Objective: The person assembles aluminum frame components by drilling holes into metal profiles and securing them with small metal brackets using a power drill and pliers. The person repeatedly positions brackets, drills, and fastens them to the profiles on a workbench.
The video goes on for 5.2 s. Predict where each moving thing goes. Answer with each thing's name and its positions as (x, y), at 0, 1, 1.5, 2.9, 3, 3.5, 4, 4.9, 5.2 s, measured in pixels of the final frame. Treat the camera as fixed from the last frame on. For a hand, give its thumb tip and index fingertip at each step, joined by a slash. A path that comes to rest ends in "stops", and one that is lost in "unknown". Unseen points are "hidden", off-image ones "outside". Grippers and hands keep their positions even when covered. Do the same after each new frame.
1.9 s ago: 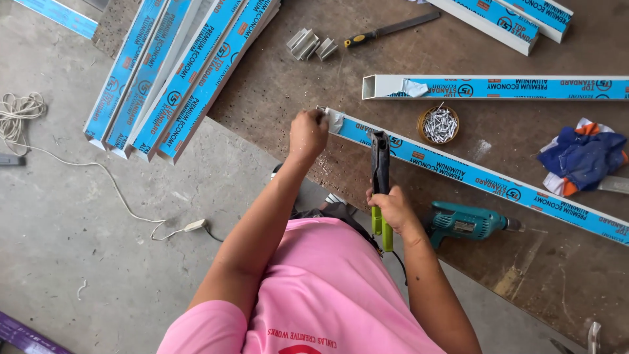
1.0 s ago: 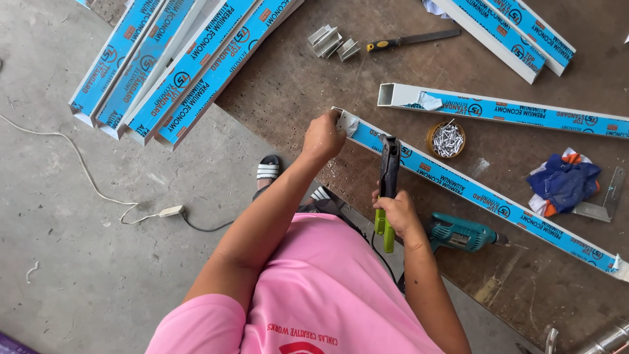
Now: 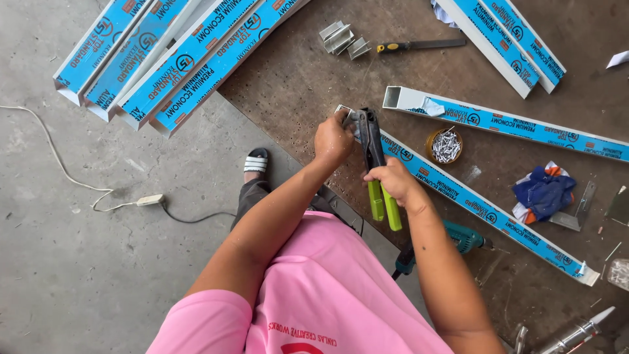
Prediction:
hand rivet gun with green handles: (376, 165) (377, 156) (382, 156) (383, 160) (389, 168) outside (480, 309) (450, 223) (406, 201)
aluminum tube with blue film: (464, 198) (460, 194) (458, 193) (477, 205) (482, 209) (470, 201) stops
small silver rivet: hidden hidden hidden hidden hidden hidden hidden (437, 165) (376, 141)
left hand: (353, 127)/(351, 115) (355, 129)/(351, 114) (355, 130)/(352, 118) (356, 131)/(350, 122) (358, 133)/(349, 120) (445, 141)/(448, 135) (474, 131)/(471, 128) (443, 161)/(438, 162) (383, 141)/(379, 137)
right hand: (361, 178)/(365, 173) (358, 167)/(374, 161) (360, 167)/(377, 160) (369, 161)/(383, 160) (370, 165)/(380, 171) outside (477, 304)/(471, 294) (426, 214)/(436, 215) (386, 199)/(390, 208)

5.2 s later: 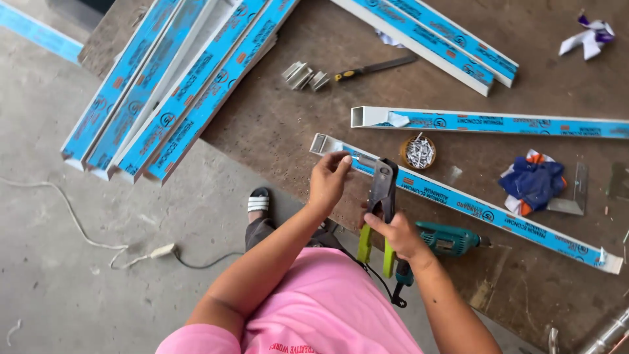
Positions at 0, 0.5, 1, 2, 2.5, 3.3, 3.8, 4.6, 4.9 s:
hand rivet gun with green handles: (380, 209) (358, 190) (355, 181) (361, 186) (353, 193) (354, 190) (353, 191) (434, 327) (451, 310)
left hand: (353, 158)/(351, 155) (338, 164)/(323, 154) (336, 165)/(325, 158) (334, 163)/(322, 159) (332, 163)/(323, 159) (330, 164)/(320, 160) (333, 163)/(323, 160) (408, 137)/(401, 140) (412, 136)/(414, 134)
right hand: (361, 210)/(368, 218) (344, 193)/(348, 200) (339, 185)/(354, 180) (348, 189)/(362, 185) (339, 200)/(349, 195) (337, 197)/(356, 188) (337, 194)/(348, 198) (425, 333)/outside (439, 317)/(443, 329)

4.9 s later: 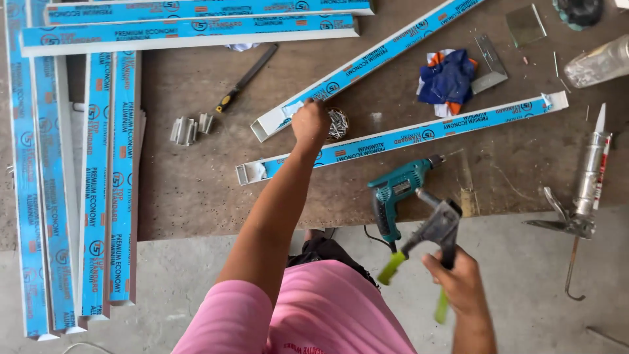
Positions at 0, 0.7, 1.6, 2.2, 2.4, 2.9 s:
hand rivet gun with green handles: (432, 246) (424, 206) (451, 196) (481, 205) stops
aluminum tube with blue film: (405, 138) (405, 138) (405, 138) (403, 142) (441, 56) (393, 2)
small silver rivet: hidden (392, 140) (468, 159) (500, 167) stops
left hand: (317, 115)/(319, 111) (395, 138)/(391, 128) (419, 153)/(432, 153) (324, 174)/(315, 152) (318, 138)/(302, 113) (354, 46)/(336, 22)
right hand: (425, 259)/(435, 266) (424, 195)/(412, 200) (436, 226)/(449, 201) (464, 196)/(495, 200) (464, 193)/(497, 195) (468, 192)/(498, 196)

